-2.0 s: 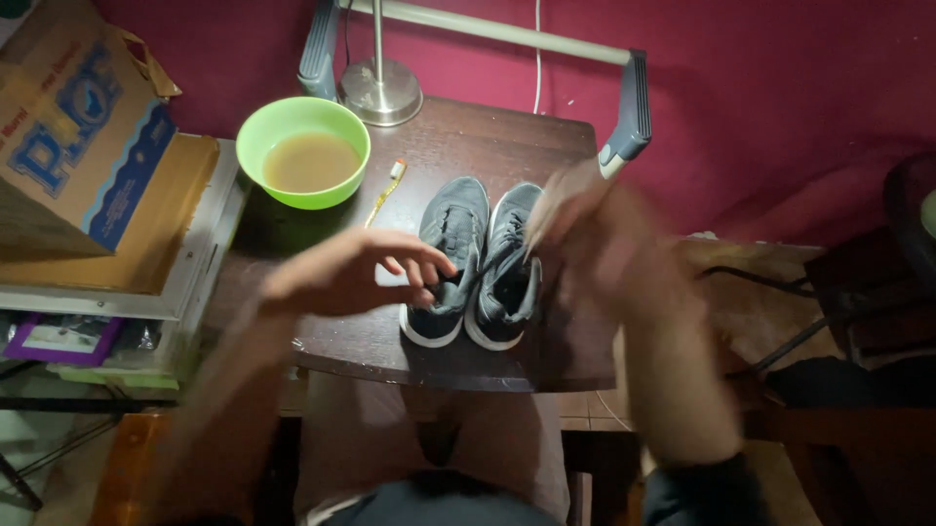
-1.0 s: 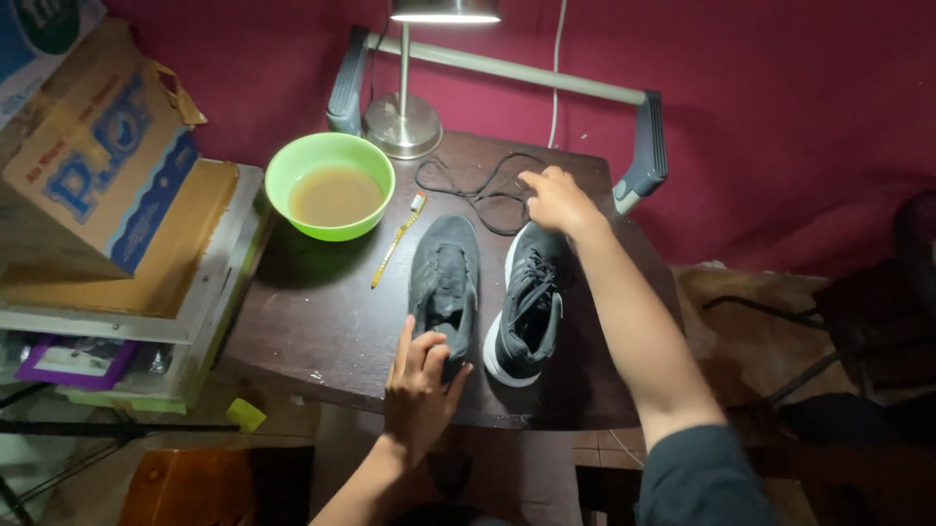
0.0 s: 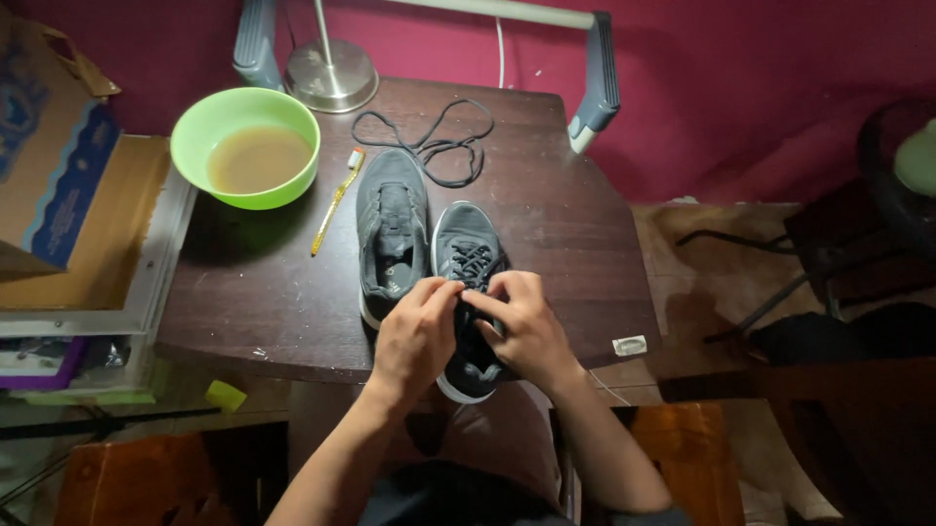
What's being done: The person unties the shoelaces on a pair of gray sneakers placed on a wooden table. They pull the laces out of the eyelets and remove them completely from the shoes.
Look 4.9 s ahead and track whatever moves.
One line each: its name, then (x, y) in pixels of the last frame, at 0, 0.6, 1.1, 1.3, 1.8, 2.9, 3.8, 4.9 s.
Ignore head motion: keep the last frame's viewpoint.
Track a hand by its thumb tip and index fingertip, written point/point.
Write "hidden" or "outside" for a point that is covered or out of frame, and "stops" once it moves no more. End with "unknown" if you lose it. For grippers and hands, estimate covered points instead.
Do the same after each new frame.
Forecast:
dark gray shoelace: (471, 269) (471, 275) (472, 277) (472, 294) (472, 277) (485, 271) (494, 274) (521, 285)
left hand: (456, 298)/(464, 288) (463, 298)/(465, 288) (481, 298)/(475, 296) (473, 270)/(462, 262) (386, 465)/(410, 455) (455, 302)/(447, 304) (458, 304)/(449, 305) (486, 295)/(489, 292)
right hand: (482, 321)/(470, 295) (638, 256)/(640, 265) (513, 309)/(539, 259) (498, 319)/(503, 287) (513, 319)/(513, 315) (541, 272)/(539, 273) (611, 255)/(615, 257) (591, 292)/(618, 280)

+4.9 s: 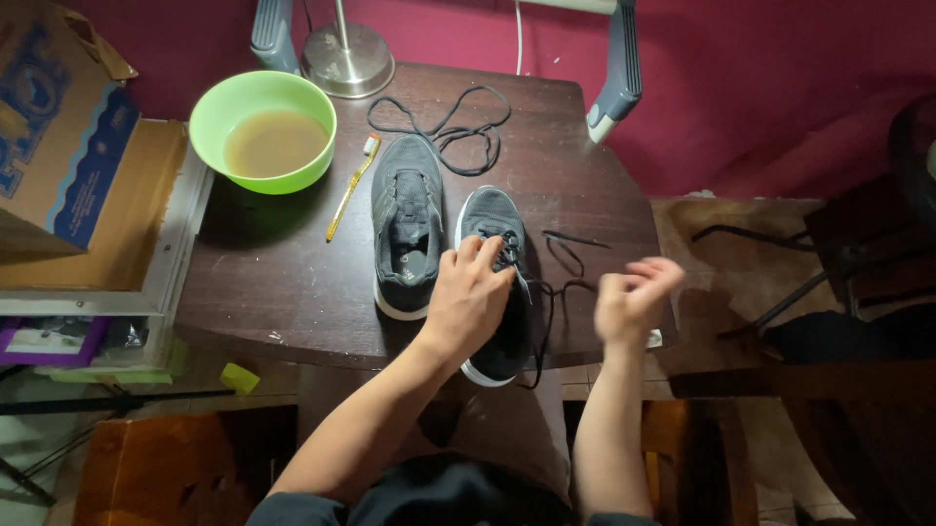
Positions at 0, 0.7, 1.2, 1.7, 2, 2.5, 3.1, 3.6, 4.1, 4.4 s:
gray sneaker: (494, 286) (491, 282) (488, 285) (475, 279) (474, 281) (481, 278) (476, 283) stops
dark gray shoelace: (538, 275) (525, 253) (498, 253) (481, 247) (494, 249) (494, 247) (474, 245) (489, 246) (494, 248) (500, 247)
left hand: (503, 284)/(506, 281) (500, 279)/(503, 269) (447, 229)/(449, 209) (424, 219)/(422, 229) (477, 274)/(485, 259) (381, 245)/(392, 246) (471, 284)/(450, 274) (455, 274)/(446, 274) stops
right hand: (608, 284)/(636, 273) (511, 292)/(531, 283) (508, 294)/(525, 290) (495, 290)/(514, 282) (491, 291)/(521, 269) (507, 288)/(515, 275) (478, 261)/(484, 257) (550, 248)/(556, 220) (562, 226)/(572, 229) (584, 252)/(597, 229)

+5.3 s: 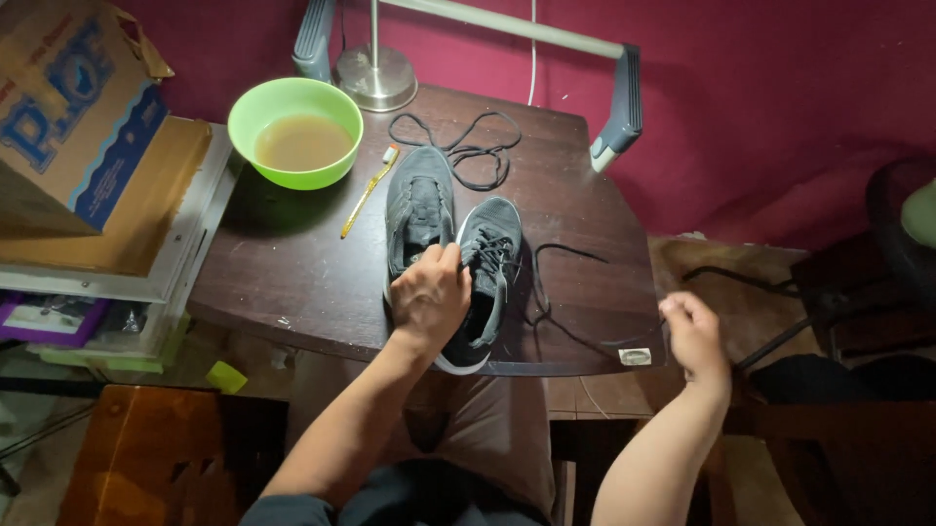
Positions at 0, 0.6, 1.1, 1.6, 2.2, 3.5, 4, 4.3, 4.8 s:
dark gray shoelace: (534, 285) (512, 259) (507, 251) (501, 254) (498, 243) (472, 244) (507, 240) (470, 245) (543, 258)
left hand: (465, 274)/(455, 272) (478, 242)/(477, 248) (491, 268)/(493, 263) (481, 264)/(492, 247) (240, 216)/(192, 193) (464, 256)/(456, 256) stops
right hand: (666, 303)/(660, 305) (506, 292)/(519, 260) (504, 289)/(525, 265) (500, 287)/(526, 259) (507, 288)/(526, 262) (474, 256)/(477, 251) (578, 237)/(594, 206) (472, 258)/(474, 255) (645, 265)/(650, 262)

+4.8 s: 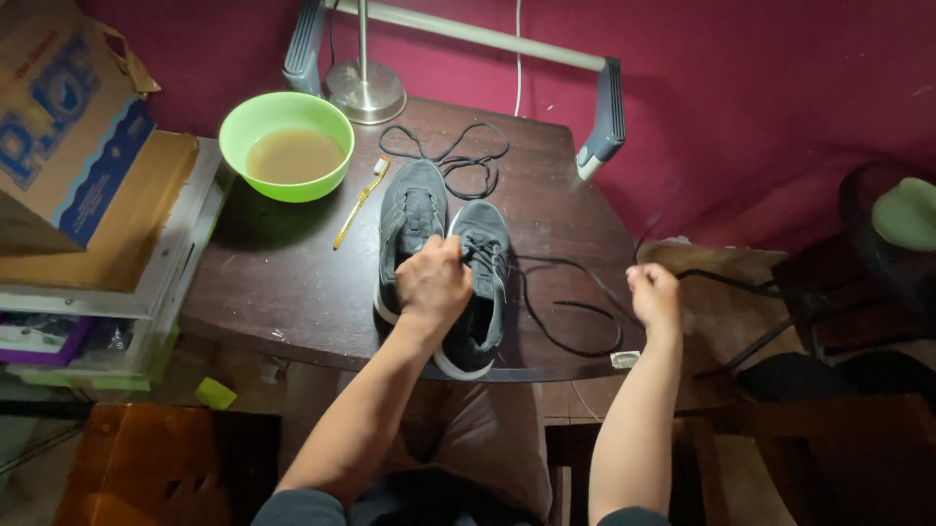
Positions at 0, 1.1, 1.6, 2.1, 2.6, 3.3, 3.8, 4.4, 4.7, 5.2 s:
dark gray shoelace: (534, 267) (548, 272) (550, 266) (543, 265) (502, 255) (467, 236) (496, 243) (506, 250) (520, 253) (499, 246)
left hand: (459, 269)/(455, 263) (485, 253)/(487, 253) (483, 254)/(487, 247) (482, 257)/(487, 257) (400, 214)/(402, 188) (460, 265)/(454, 267) stops
right hand: (633, 272)/(638, 269) (508, 287)/(512, 280) (511, 287)/(512, 283) (510, 285)/(514, 285) (512, 286)/(517, 283) (483, 242)/(485, 242) (548, 231)/(558, 221) (530, 237)/(535, 240) (590, 247)/(600, 236) (528, 231)/(530, 228)

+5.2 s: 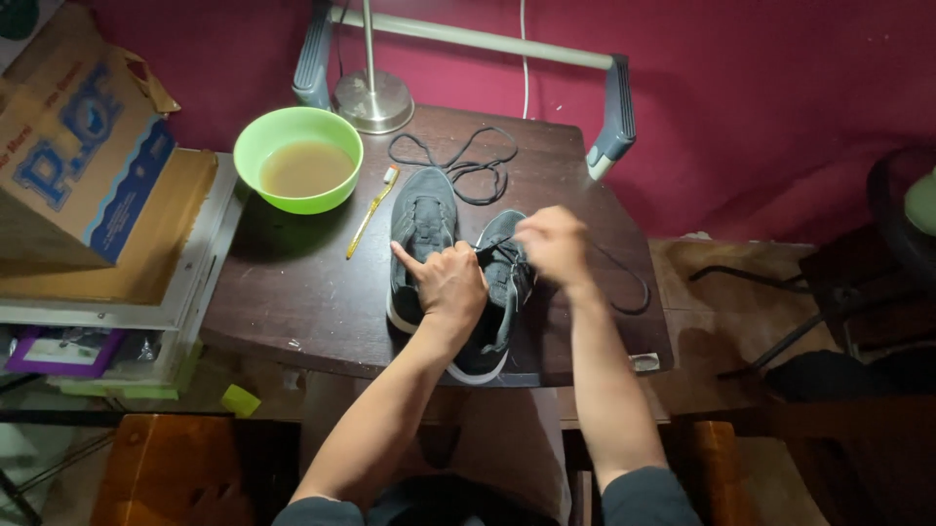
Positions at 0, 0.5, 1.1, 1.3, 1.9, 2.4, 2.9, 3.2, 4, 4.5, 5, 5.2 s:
gray sneaker: (491, 295) (491, 292) (486, 294) (491, 296) (495, 273) (498, 280) (498, 283) (490, 290) (498, 288) stops
dark gray shoelace: (506, 248) (574, 267) (558, 264) (568, 269) (543, 250) (554, 251) (558, 250) (519, 257) (524, 244) (498, 243) (519, 257) (509, 247)
left hand: (465, 268)/(462, 265) (465, 266)/(462, 263) (498, 246)/(500, 246) (508, 240)/(510, 246) (464, 211)/(462, 201) (518, 261)/(527, 241) (517, 258)/(513, 250) (403, 185)/(394, 183) (376, 154)/(392, 160) (389, 222)/(390, 192) (500, 265)/(506, 263) (479, 249)/(484, 255)
right hand: (535, 232)/(537, 229) (661, 252)/(663, 247) (577, 295)/(597, 272) (505, 303)/(535, 263) (524, 307)/(530, 284) (529, 310)/(535, 291) (529, 309)/(535, 294) (527, 314)/(532, 296) (534, 305)/(537, 287) (528, 301)/(532, 279) (531, 302)/(530, 278) (541, 299)/(540, 279)

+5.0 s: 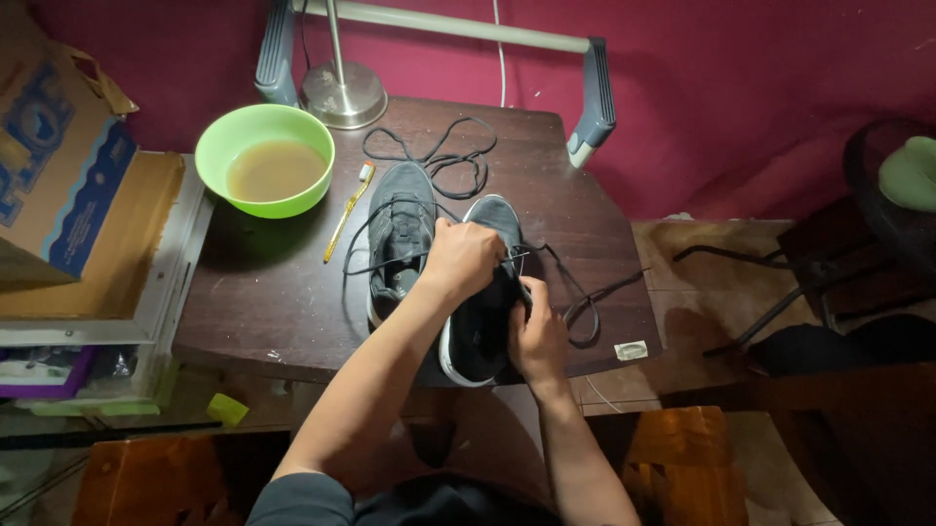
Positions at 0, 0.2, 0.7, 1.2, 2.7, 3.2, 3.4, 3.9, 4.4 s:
gray sneaker: (481, 291) (488, 291) (485, 296) (488, 296) (493, 294) (510, 299) (511, 295) (493, 297) (496, 299)
dark gray shoelace: (506, 254) (496, 245) (479, 246) (470, 236) hidden (647, 323) (677, 330) (541, 391) (543, 396)
left hand: (487, 264)/(493, 261) (465, 249)/(470, 254) (474, 320)/(475, 285) (481, 286)/(464, 239) (471, 300)/(467, 270) (486, 300)/(487, 263) (493, 297)/(503, 264) (486, 278)/(473, 248) (491, 238)/(480, 239)
right hand: (520, 301)/(519, 277) (530, 297)/(529, 276) (498, 254)/(502, 244) (481, 249)/(489, 251) unknown

